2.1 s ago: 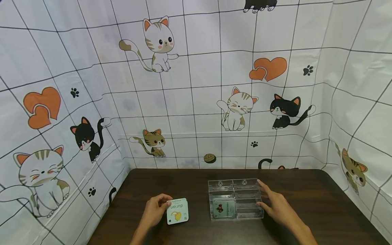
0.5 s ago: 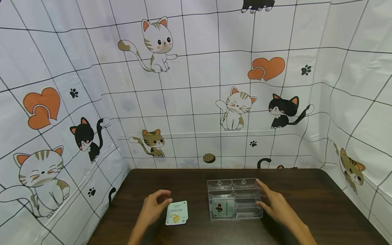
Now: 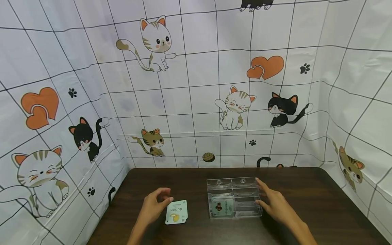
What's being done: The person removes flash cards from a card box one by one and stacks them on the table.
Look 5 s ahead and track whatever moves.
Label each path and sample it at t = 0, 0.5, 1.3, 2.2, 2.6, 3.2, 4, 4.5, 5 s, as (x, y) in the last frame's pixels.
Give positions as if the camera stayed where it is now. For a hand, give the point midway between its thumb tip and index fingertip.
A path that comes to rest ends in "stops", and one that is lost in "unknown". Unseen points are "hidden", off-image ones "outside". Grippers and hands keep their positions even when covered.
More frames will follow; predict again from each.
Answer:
left hand: (174, 195) (179, 196) (185, 196) (193, 195) (196, 195) (202, 196) (208, 199) (211, 200) (215, 201)

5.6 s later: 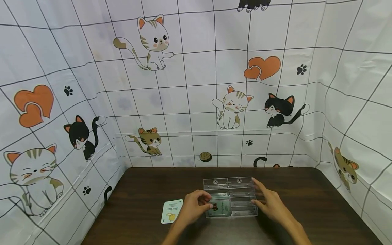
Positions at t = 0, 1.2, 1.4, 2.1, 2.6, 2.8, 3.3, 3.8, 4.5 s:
mint green mangosteen flash card: (219, 207) (217, 205) (216, 204) (214, 200) (212, 201) (211, 202) (205, 201) (201, 202) (197, 202)
left hand: (214, 202) (213, 198) (212, 197) (209, 192) (207, 191) (206, 192) (201, 191) (197, 191) (192, 193)

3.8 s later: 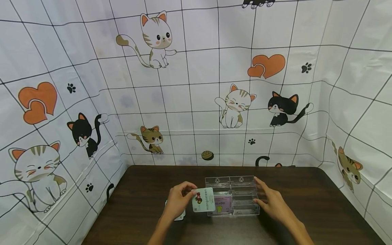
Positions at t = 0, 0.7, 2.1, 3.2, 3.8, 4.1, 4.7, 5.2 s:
mint green mangosteen flash card: (203, 200) (199, 201) (189, 203) (179, 203) (174, 204) (173, 205) stops
left hand: (199, 190) (194, 191) (184, 192) (174, 194) (169, 194) (169, 195) (170, 196) (170, 198)

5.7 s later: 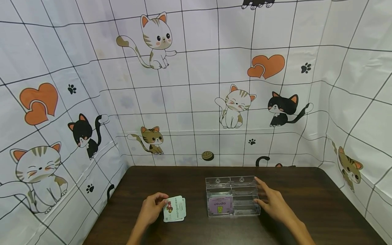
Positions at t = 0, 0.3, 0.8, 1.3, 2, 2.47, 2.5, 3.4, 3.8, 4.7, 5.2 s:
left hand: (170, 199) (170, 198) (168, 196) (170, 196) (176, 197) (180, 196) (180, 197) (188, 197) (194, 196) (201, 197) (204, 197)

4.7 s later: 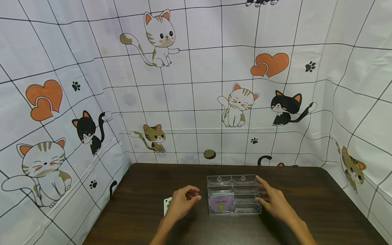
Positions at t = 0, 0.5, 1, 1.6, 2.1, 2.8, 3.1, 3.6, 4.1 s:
left hand: (202, 195) (205, 195) (210, 194) (215, 196) (216, 196) stops

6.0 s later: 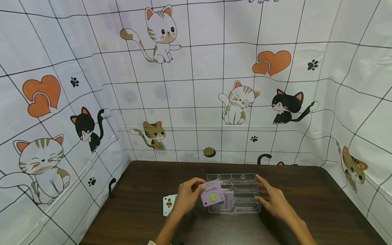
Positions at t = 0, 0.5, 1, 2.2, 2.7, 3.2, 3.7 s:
purple apron flash card: (212, 193) (206, 194) (200, 195) (190, 196) (185, 196) (178, 195) (175, 196)
left hand: (207, 185) (202, 187) (196, 187) (186, 188) (181, 188) (175, 187) (171, 187)

